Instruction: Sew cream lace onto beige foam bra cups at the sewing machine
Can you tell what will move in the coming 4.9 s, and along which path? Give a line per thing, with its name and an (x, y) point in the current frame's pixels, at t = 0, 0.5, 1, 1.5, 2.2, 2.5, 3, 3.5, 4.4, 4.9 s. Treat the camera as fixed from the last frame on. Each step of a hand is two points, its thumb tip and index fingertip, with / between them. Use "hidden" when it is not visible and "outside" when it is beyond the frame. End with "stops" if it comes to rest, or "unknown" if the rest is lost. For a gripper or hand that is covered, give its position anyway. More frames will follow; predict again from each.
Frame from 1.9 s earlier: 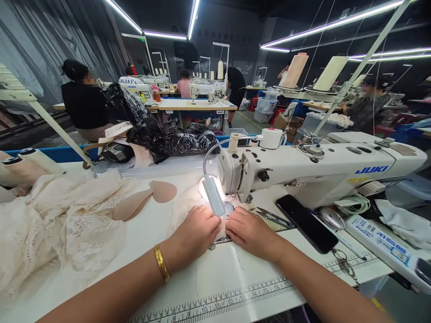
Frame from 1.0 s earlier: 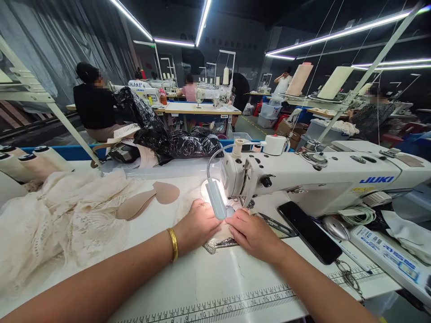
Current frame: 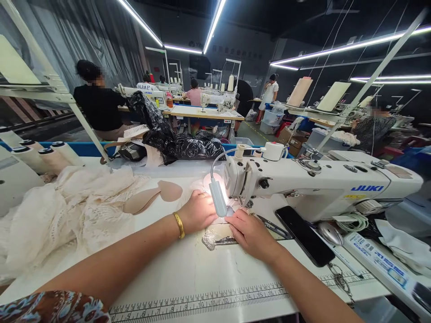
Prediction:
lace-covered beige bra cup: (215, 223) (200, 236) (174, 268) (196, 270) (201, 270) (206, 267) (224, 264) (229, 248) (227, 242) (224, 239)
left hand: (220, 210)/(216, 216) (186, 240)/(201, 229) (175, 267)/(191, 264) (184, 238)/(189, 239) (195, 244)/(202, 240) (202, 240)/(213, 239) (215, 264)/(214, 282) (213, 245)/(223, 256) (212, 235)/(218, 244) (205, 232)/(220, 235)
right hand: (238, 224)/(231, 225) (214, 233)/(216, 221) (197, 277)/(199, 260) (219, 265)/(224, 248) (223, 266)/(231, 240) (223, 266)/(232, 239) (239, 229)/(235, 240) (244, 224)/(235, 230) (244, 224)/(233, 226) (248, 226)/(245, 238)

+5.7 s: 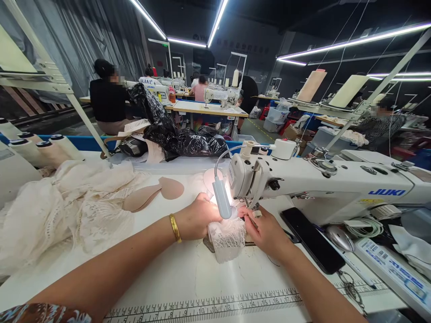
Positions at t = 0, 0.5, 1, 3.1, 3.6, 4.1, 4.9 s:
lace-covered beige bra cup: (226, 229) (221, 225) (225, 226) (225, 219) (225, 220) (225, 220) (225, 224)
left hand: (216, 223)/(222, 229) (222, 241)/(215, 230) (228, 219)/(216, 232) unknown
right hand: (254, 216)/(244, 215) (238, 232)/(233, 225) (237, 236)/(237, 224) (245, 220)/(237, 215) (249, 213)/(244, 213) (249, 215)/(243, 214) (245, 227)/(238, 230)

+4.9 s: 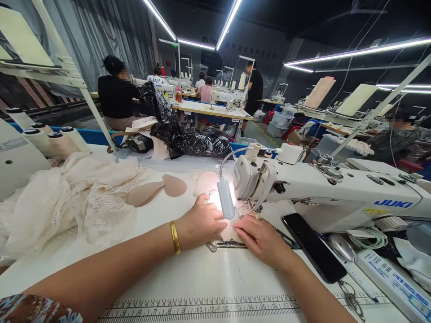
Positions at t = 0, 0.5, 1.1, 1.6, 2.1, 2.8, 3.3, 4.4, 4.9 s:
lace-covered beige bra cup: (226, 224) (225, 222) (209, 190) (205, 208) (197, 206) (199, 202) (197, 218) outside outside
dark metal scissors: (286, 238) (286, 238) (286, 238) (275, 229) (266, 221) (266, 222) (261, 231) hidden outside
right hand: (246, 228)/(239, 231) (247, 229)/(237, 232) (251, 221)/(243, 222) (276, 229)/(274, 223) (279, 228)/(273, 225) (277, 227)/(271, 225) (260, 239)/(254, 229) unknown

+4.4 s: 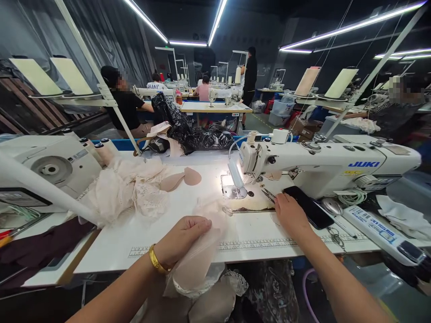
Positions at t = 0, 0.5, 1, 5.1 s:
dark metal scissors: hidden (234, 237) (236, 233) (271, 190)
left hand: (220, 220)/(208, 241) (227, 223)/(220, 244) (228, 223)/(228, 243) (140, 117)/(134, 110)

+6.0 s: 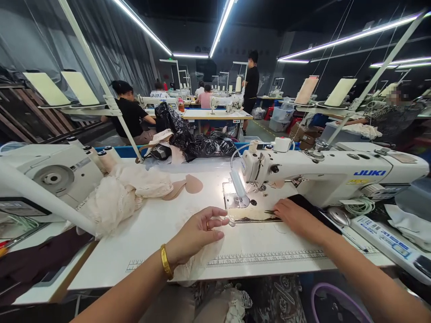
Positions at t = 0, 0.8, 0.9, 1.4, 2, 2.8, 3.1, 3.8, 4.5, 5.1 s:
dark metal scissors: (272, 213) (293, 220) stops
cream lace piece: (195, 247) (210, 220) (210, 220) (232, 244) (226, 241) (226, 236) (228, 238) (225, 202) (234, 210) (237, 210)
beige foam bra cup: (174, 190) (174, 190) (174, 190) (174, 190) (174, 190) (176, 189) (215, 223) (219, 199) (233, 207) (236, 207)
left hand: (233, 235)/(232, 216) (165, 180)/(163, 168) (173, 188)/(173, 176) (228, 216)/(221, 227) (229, 209)/(215, 218) (184, 181)/(185, 184) (223, 208)/(221, 216) (212, 201)/(211, 204) (233, 209)/(229, 217) (235, 210)/(234, 217)
right hand: (282, 212)/(280, 216) (280, 220)/(279, 217) (279, 219)/(278, 212) (245, 216)/(240, 216) (238, 215)/(239, 224) (239, 208)/(241, 219) (245, 202)/(238, 213) (243, 208)/(232, 209) (254, 211)/(242, 215) (255, 210)/(246, 216)

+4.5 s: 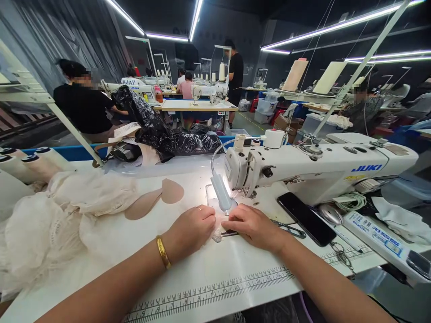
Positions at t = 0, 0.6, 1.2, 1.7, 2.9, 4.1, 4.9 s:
cream lace piece: (219, 223) (222, 223) (225, 222) (223, 221) (201, 240) (212, 269) (215, 277)
beige foam bra cup: (217, 220) (221, 219) (224, 217) (222, 214) (202, 247) (220, 295) (218, 305)
left hand: (217, 222)/(213, 233) (219, 222)/(218, 231) (226, 217)/(227, 222) (229, 211)/(230, 215) (177, 240)/(178, 231) (211, 251)/(212, 259) (215, 245)/(222, 244)
right hand: (242, 221)/(228, 228) (244, 220)/(233, 229) (243, 218)/(231, 219) (244, 215)/(235, 217) (224, 231)/(225, 212) (244, 275)/(243, 246) (249, 282)/(247, 246)

